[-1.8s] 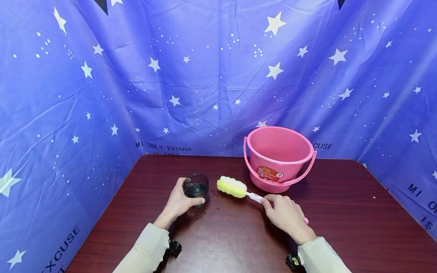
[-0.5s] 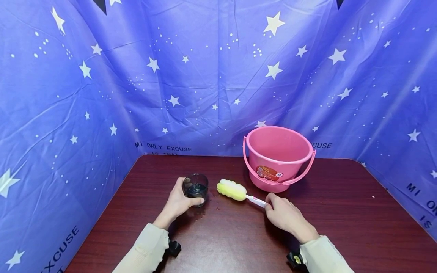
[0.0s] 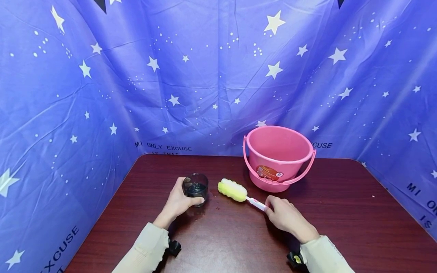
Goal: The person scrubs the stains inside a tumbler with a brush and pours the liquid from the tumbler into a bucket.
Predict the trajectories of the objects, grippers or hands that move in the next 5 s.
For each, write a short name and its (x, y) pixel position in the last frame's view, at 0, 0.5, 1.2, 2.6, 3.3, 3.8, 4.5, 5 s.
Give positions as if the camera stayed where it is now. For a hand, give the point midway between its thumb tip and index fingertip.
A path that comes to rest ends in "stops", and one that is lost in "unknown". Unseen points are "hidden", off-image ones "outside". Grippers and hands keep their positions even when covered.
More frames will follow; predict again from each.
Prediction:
right hand: (272, 210) (271, 212) (271, 214) (269, 212) (273, 199) (281, 190) (291, 182) (294, 178)

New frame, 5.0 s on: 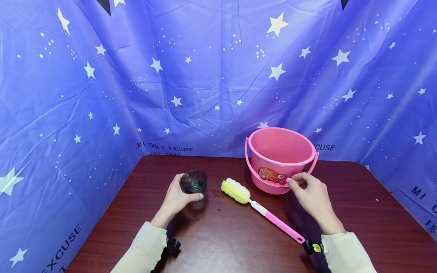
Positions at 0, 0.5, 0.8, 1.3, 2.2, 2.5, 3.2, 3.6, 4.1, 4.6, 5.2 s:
clear glass tumbler: (194, 186) (194, 185) (194, 186) (195, 186) (195, 186) (195, 186) (194, 184) (195, 182) (199, 180) (202, 176) (205, 174)
left hand: (200, 186) (200, 185) (201, 185) (201, 185) (201, 186) (201, 185) (201, 184) (202, 182) (206, 180) (209, 176) (212, 173)
right hand: (296, 180) (301, 175) (303, 173) (303, 170) (304, 166) stops

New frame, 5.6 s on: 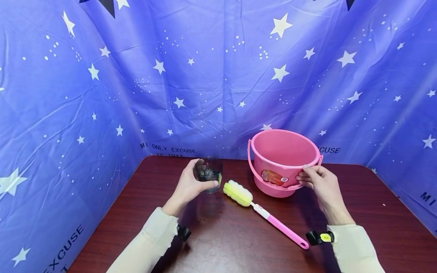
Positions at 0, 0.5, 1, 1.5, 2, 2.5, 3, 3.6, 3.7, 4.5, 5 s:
clear glass tumbler: (208, 174) (213, 171) (218, 169) (224, 167) (228, 165) (232, 163) (235, 161) (240, 157) (241, 157) (243, 155) (245, 153)
left hand: (216, 172) (220, 169) (226, 167) (232, 166) (236, 164) (240, 161) (244, 159) (248, 155) (249, 155) (251, 153) (253, 151)

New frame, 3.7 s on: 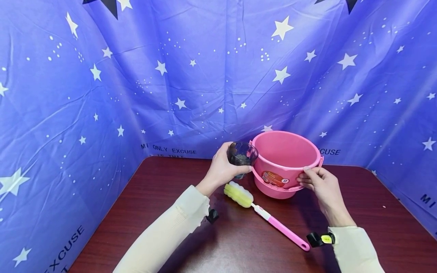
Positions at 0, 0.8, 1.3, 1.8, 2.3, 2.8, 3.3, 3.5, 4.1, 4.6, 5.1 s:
clear glass tumbler: (242, 158) (244, 156) (246, 155) (248, 153) (248, 151) (250, 150) (250, 149) stops
left hand: (250, 156) (252, 154) (254, 152) (256, 151) (257, 149) (258, 147) (260, 146) stops

